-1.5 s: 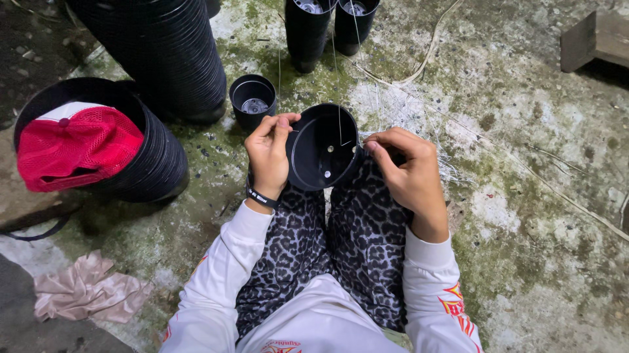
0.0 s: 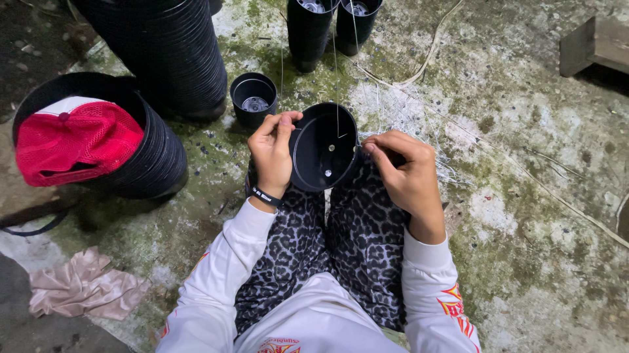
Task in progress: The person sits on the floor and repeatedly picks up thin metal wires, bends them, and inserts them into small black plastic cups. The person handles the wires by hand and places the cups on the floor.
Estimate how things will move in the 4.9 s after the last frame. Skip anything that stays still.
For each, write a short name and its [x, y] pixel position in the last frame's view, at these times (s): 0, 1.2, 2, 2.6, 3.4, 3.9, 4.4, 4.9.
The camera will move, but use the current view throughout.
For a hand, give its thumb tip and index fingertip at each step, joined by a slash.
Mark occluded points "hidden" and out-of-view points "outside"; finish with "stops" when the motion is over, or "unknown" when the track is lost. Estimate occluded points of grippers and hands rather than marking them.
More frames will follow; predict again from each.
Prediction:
small black plastic cup: [322, 146] [330, 143] [333, 143] [333, 140] [333, 140] [334, 141] [333, 142] [343, 141]
thin metal wire hanger: [336, 83] [346, 92] [355, 90] [361, 91] [362, 91] [364, 89] [366, 97] [352, 73]
left hand: [287, 116]/[298, 114] [291, 117]/[301, 113] [300, 121]/[306, 117] [294, 116]/[302, 112] [301, 117]/[307, 113] [301, 118]/[308, 112] [301, 118]/[307, 113] [292, 131]/[297, 121]
right hand: [370, 146]/[369, 144] [385, 139]/[382, 131] [374, 130]/[376, 122] [377, 128]/[379, 124] [365, 133]/[376, 118] [357, 129]/[374, 117] [367, 124]/[388, 103] [300, 165]/[308, 136]

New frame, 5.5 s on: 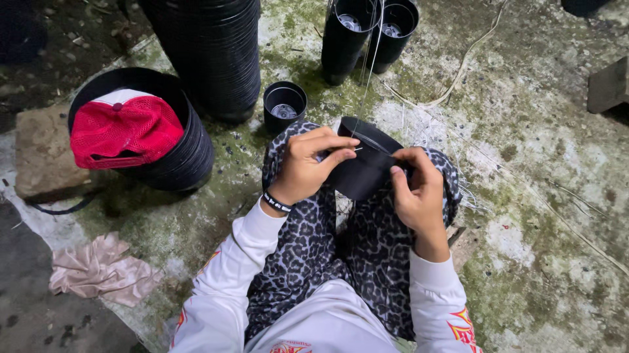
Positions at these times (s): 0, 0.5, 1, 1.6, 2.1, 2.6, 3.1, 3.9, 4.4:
small black plastic cup: [366, 159] [366, 158] [365, 159] [374, 148] [375, 149] [376, 148] [381, 144] stops
thin metal wire hanger: [368, 83] [371, 85] [371, 86] [373, 81] [378, 82] [368, 79] [389, 81] [397, 83] [369, 81]
left hand: [352, 152]/[354, 140] [358, 154]/[361, 142] [358, 154]/[361, 143] [358, 166]/[358, 154] [351, 170]/[351, 160] [350, 156]/[348, 150] [353, 158]/[353, 150] [354, 165]/[355, 156] [359, 163]/[361, 154]
right hand: [394, 166]/[395, 156] [393, 165]/[392, 157] [391, 166]/[392, 158] [385, 175]/[382, 162] [383, 177]/[380, 168] [382, 177]/[379, 165] [381, 175]/[377, 163] [367, 172]/[367, 159] [369, 167]/[368, 162]

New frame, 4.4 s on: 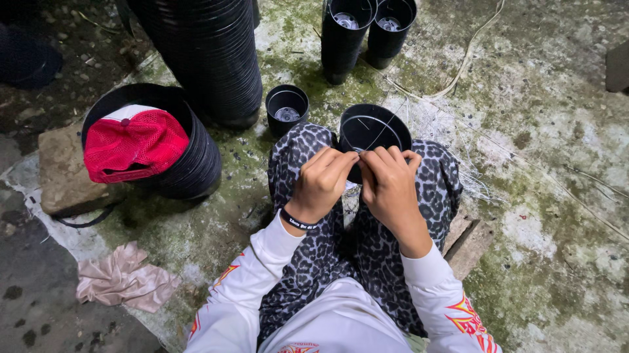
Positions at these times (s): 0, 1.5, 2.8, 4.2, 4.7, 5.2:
thin metal wire hanger: [354, 78] [349, 79] [364, 83] [373, 82] [367, 81] [365, 83]
left hand: [352, 160]/[352, 152] [351, 175]/[342, 158] [351, 175]/[347, 170] [349, 172]/[354, 167] [343, 168]/[347, 161] [347, 175]/[346, 169]
right hand: [362, 164]/[360, 159] [349, 158]/[354, 154] [357, 151]/[358, 153] [361, 134]/[359, 144] [358, 144]/[356, 151] [355, 142]/[355, 149]

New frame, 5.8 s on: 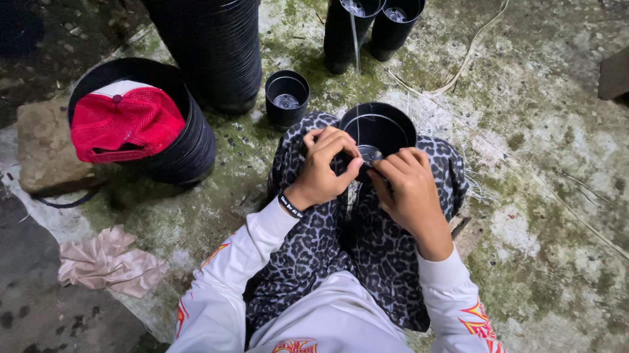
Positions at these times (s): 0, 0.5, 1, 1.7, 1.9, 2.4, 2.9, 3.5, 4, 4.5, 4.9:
small black plastic cup: [376, 138] [380, 138] [377, 139] [379, 139] [378, 139] [381, 141] [378, 147] [380, 142] [380, 157] [395, 187] [372, 147]
thin metal wire hanger: [357, 74] [339, 75] [344, 75] [333, 76] [326, 79] [341, 74] [362, 75] [358, 74] [390, 62] [391, 70] [434, 124]
left hand: [358, 162]/[354, 160] [359, 165]/[356, 161] [356, 170]/[352, 167] [356, 168]/[353, 161] [353, 166]/[354, 155] [362, 168]/[360, 161] [368, 176]/[370, 165] [365, 171]/[370, 168] [335, 137]/[328, 119] [355, 195]/[354, 185] [378, 180]/[372, 172]
right hand: [371, 178]/[375, 169] [371, 178]/[372, 173] [368, 181]/[371, 177] [369, 180]/[368, 176] [368, 181]/[366, 175] [377, 177]/[378, 168] [384, 183]/[386, 173] [385, 178]/[385, 169] [395, 184]/[398, 179] [442, 176]/[444, 160] [471, 136]/[476, 118]

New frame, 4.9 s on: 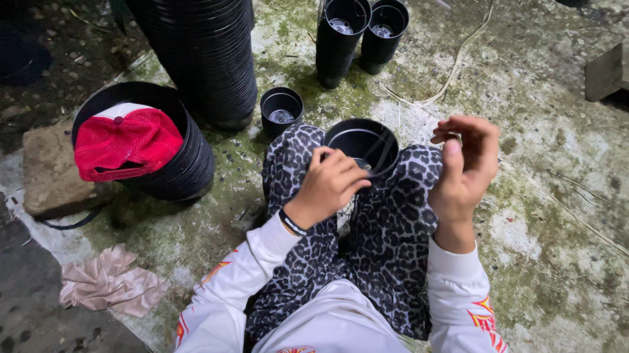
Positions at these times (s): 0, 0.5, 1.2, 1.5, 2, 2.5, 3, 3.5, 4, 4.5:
thin metal wire hanger: [418, 127] [430, 121] [389, 121] [393, 114] [401, 108] [398, 108] [416, 109] [420, 112] [429, 118] [430, 119]
left hand: [369, 184]/[363, 177] [373, 203]/[368, 197] [371, 204]/[370, 202] [370, 202]/[369, 199] [366, 203]/[376, 195] [361, 206]/[369, 197] [358, 202]/[363, 202] [369, 198]/[362, 196] [350, 195]/[361, 199] [365, 194]/[363, 188]
right hand: [452, 137]/[456, 120] [466, 90]/[441, 94] [393, 78]/[384, 85] [402, 67]/[394, 70] [418, 55]/[408, 60] [409, 55]/[400, 63] [445, 48]/[431, 58] [454, 57]/[443, 64] [468, 68]/[454, 86] [468, 77]/[455, 88]

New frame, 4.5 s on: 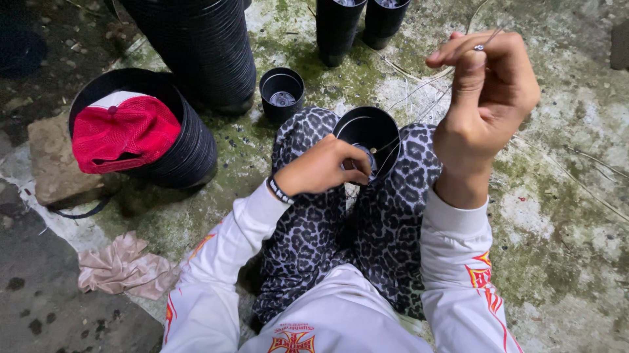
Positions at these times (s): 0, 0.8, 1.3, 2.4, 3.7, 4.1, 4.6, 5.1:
small black plastic cup: [367, 144] [363, 146] [363, 147] [364, 106] outside outside outside outside
thin metal wire hanger: [430, 98] [433, 99] [433, 97] [421, 56] outside outside outside outside
left hand: [368, 180]/[365, 173] [354, 187]/[361, 184] [355, 189]/[365, 181] [356, 125]/[370, 121] [405, 72]/[409, 51] [403, 68]/[406, 51] [399, 60]/[402, 49] [405, 66]/[407, 46]
right hand: [473, 47]/[459, 61] [475, 44]/[460, 65] [479, 40]/[463, 65] [457, 13]/outside outside outside outside [368, 2]/outside

